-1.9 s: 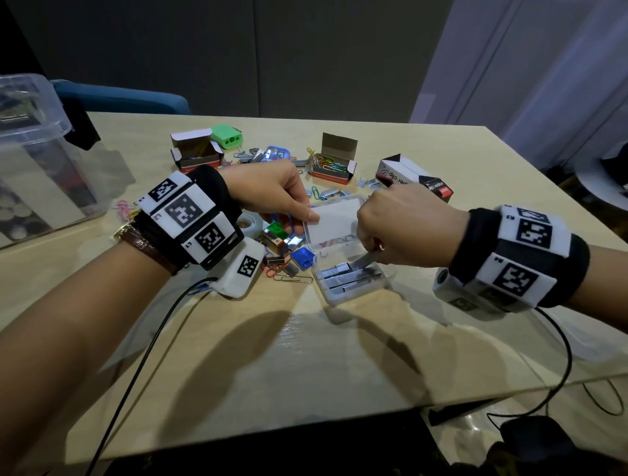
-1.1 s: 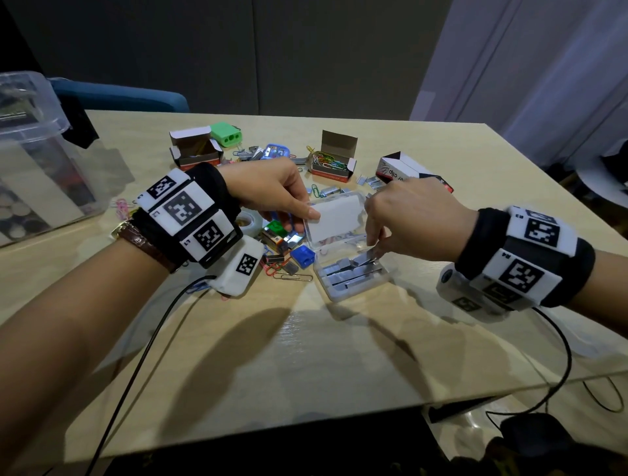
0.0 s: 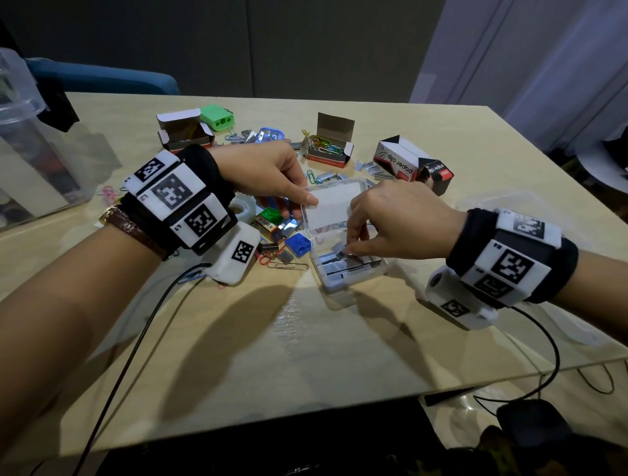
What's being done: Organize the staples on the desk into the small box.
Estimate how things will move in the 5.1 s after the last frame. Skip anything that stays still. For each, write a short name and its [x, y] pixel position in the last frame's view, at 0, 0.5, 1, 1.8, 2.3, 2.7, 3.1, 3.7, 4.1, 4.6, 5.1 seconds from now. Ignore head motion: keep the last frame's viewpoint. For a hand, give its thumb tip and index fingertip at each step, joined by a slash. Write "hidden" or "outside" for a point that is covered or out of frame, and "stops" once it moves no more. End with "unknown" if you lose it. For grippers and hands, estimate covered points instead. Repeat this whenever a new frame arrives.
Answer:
silver staple strip: hidden hidden hidden hidden hidden hidden hidden [298, 95] [312, 99] [319, 111] [326, 106]
silver staple strip: hidden hidden hidden hidden hidden hidden [343, 177] [353, 84] [337, 78] [327, 99] [334, 99]
left hand: [319, 198]/[307, 210] [320, 197]/[308, 209] [319, 196]/[307, 207] [318, 194]/[306, 206] [323, 144]/[312, 164] [303, 165]/[301, 155] [308, 174]/[300, 167] [290, 86]/[305, 95] [304, 97]/[316, 101] [312, 107]/[326, 109] [316, 105]/[325, 107]
right hand: [341, 242]/[352, 240] [351, 232]/[355, 236] [353, 234]/[372, 236] [361, 206]/[379, 210] [371, 156]/[373, 139] [341, 169]/[350, 168] [344, 178]/[349, 172] [361, 87]/[355, 79] [342, 80]/[338, 68] [339, 95]/[334, 89] [341, 104]/[336, 87]

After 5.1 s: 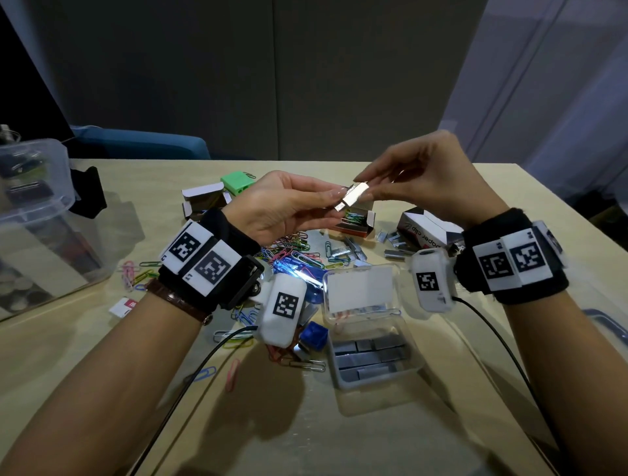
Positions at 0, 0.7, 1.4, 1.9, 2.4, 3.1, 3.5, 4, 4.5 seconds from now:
silver staple strip: [347, 200] [347, 203] [370, 211] [359, 238] [356, 346] [339, 342] stops
silver staple strip: [356, 192] [351, 198] [372, 209] [360, 236] [356, 344] [339, 340] stops
left hand: [338, 198]/[347, 194] [345, 200]/[342, 181] [328, 190]/[333, 195] [337, 212]/[338, 215] [339, 275]/[332, 278] [337, 275]/[332, 277] [336, 239]/[327, 253] [345, 252]/[334, 242] [332, 254]/[329, 245]
right hand: [363, 194]/[359, 176] [354, 205]/[350, 184] [375, 208]/[380, 200] [364, 239]/[371, 230] [348, 344]/[356, 335] [339, 347]/[348, 329] [356, 309]/[377, 297] [355, 249]/[368, 245] [370, 248]/[377, 239]

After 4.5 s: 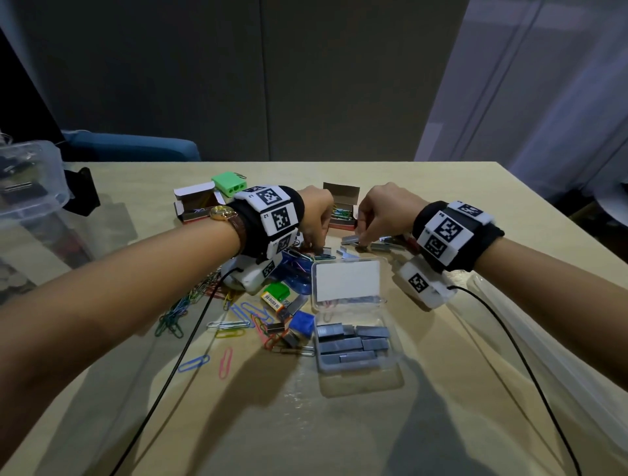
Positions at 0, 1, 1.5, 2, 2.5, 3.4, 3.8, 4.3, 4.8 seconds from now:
silver staple strip: [320, 255] [330, 195] [315, 194] [337, 171] [351, 167] [353, 167] [347, 176] [342, 261] [333, 336]
silver staple strip: [350, 239] [375, 179] [365, 182] [352, 165] [358, 164] [356, 165] [349, 174] [342, 259] [333, 334]
left hand: [321, 248]/[318, 239] [324, 195]/[333, 191] [312, 189]/[322, 194] [330, 169]/[333, 172] [347, 157]/[345, 161] [348, 160]/[345, 163] [341, 173]/[336, 175] [323, 233]/[316, 255] [330, 258]/[323, 270]
right hand: [357, 242]/[363, 233] [373, 179]/[373, 180] [367, 182]/[368, 178] [359, 164]/[361, 153] [360, 171]/[364, 156] [356, 175]/[361, 155] [351, 171]/[353, 165] [347, 275]/[352, 255] [338, 333]/[348, 329]

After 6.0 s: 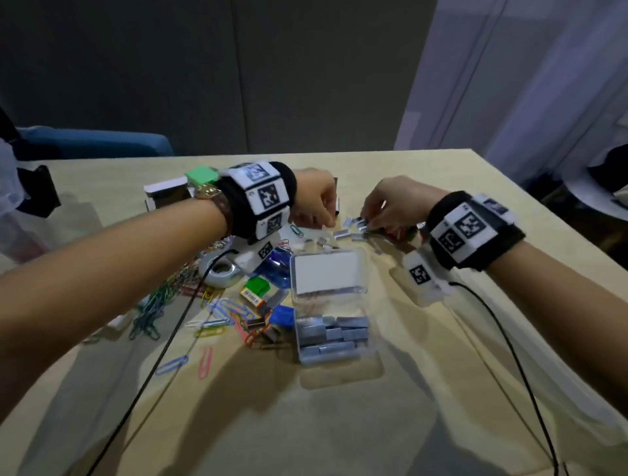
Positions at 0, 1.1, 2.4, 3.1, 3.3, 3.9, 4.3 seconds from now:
silver staple strip: hidden [321, 246] [306, 187] [316, 185] [319, 192] [331, 194] [332, 193]
silver staple strip: [361, 225] [371, 210] [341, 184] [343, 169] [340, 180] [337, 191] [337, 192]
left hand: [335, 222]/[329, 222] [321, 247]/[326, 239] [300, 183]/[310, 187] [309, 186]/[310, 169] [310, 195]/[315, 173] [316, 199]/[293, 160] [318, 185]/[297, 164]
right hand: [373, 224]/[367, 220] [371, 209]/[370, 203] [349, 184]/[349, 174] [356, 170]/[356, 159] [355, 185]/[353, 170] [350, 205]/[346, 186] [343, 202]/[344, 187]

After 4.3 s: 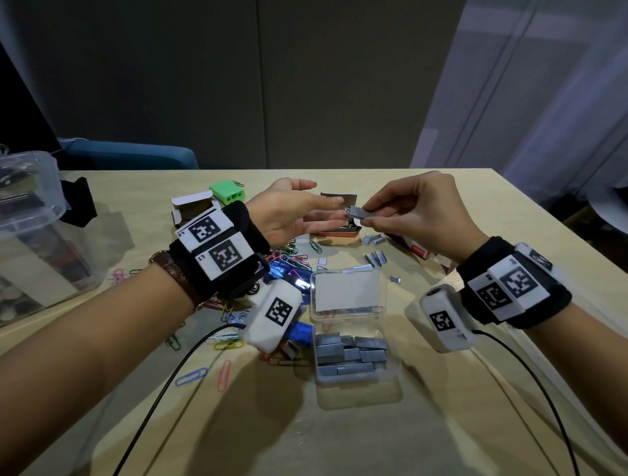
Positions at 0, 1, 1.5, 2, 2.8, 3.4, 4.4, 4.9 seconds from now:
silver staple strip: [354, 213] [344, 235] [328, 356] [330, 358] [324, 358] [327, 361] [327, 348] [327, 348]
silver staple strip: [359, 212] [344, 233] [328, 354] [330, 356] [324, 356] [327, 359] [327, 346] [327, 346]
left hand: [341, 205]/[320, 183] [325, 222]/[308, 189] [338, 280]/[336, 284] [335, 285]/[333, 289] [333, 286]/[332, 290] [340, 278]/[331, 292] [298, 289]/[303, 258] [296, 315]/[280, 297]
right hand: [365, 223]/[366, 208] [345, 236]/[353, 229] [327, 357]/[337, 348] [336, 357]/[341, 354] [317, 369]/[341, 348] [319, 367]/[346, 343] [376, 275]/[369, 274] [401, 236]/[396, 237]

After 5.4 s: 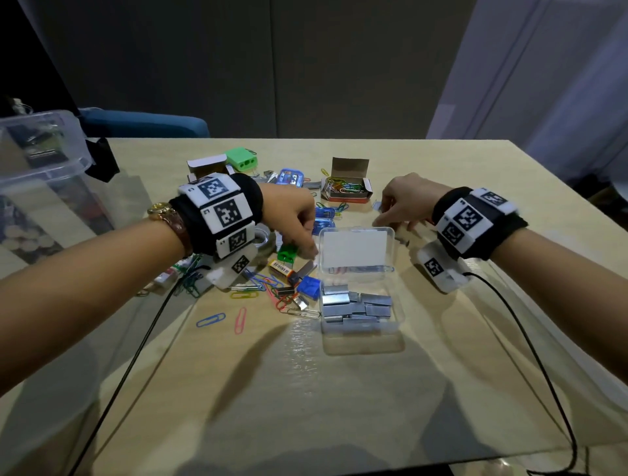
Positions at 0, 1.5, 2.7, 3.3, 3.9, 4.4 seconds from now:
silver staple strip: [307, 267] [236, 131] [220, 141] [199, 136] [218, 146] [244, 140]
silver staple strip: hidden hidden [236, 197] [236, 197] [251, 148] [258, 142]
left hand: [317, 252]/[300, 245] [235, 131]/[238, 124] [220, 140]/[230, 130] [193, 130]/[200, 126] [217, 144]/[222, 134] [240, 145]/[242, 137]
right hand: [374, 224]/[388, 221] [376, 161]/[369, 145] [317, 193]/[326, 172] [249, 196]/[222, 194] [261, 160]/[253, 149] [273, 133]/[261, 131]

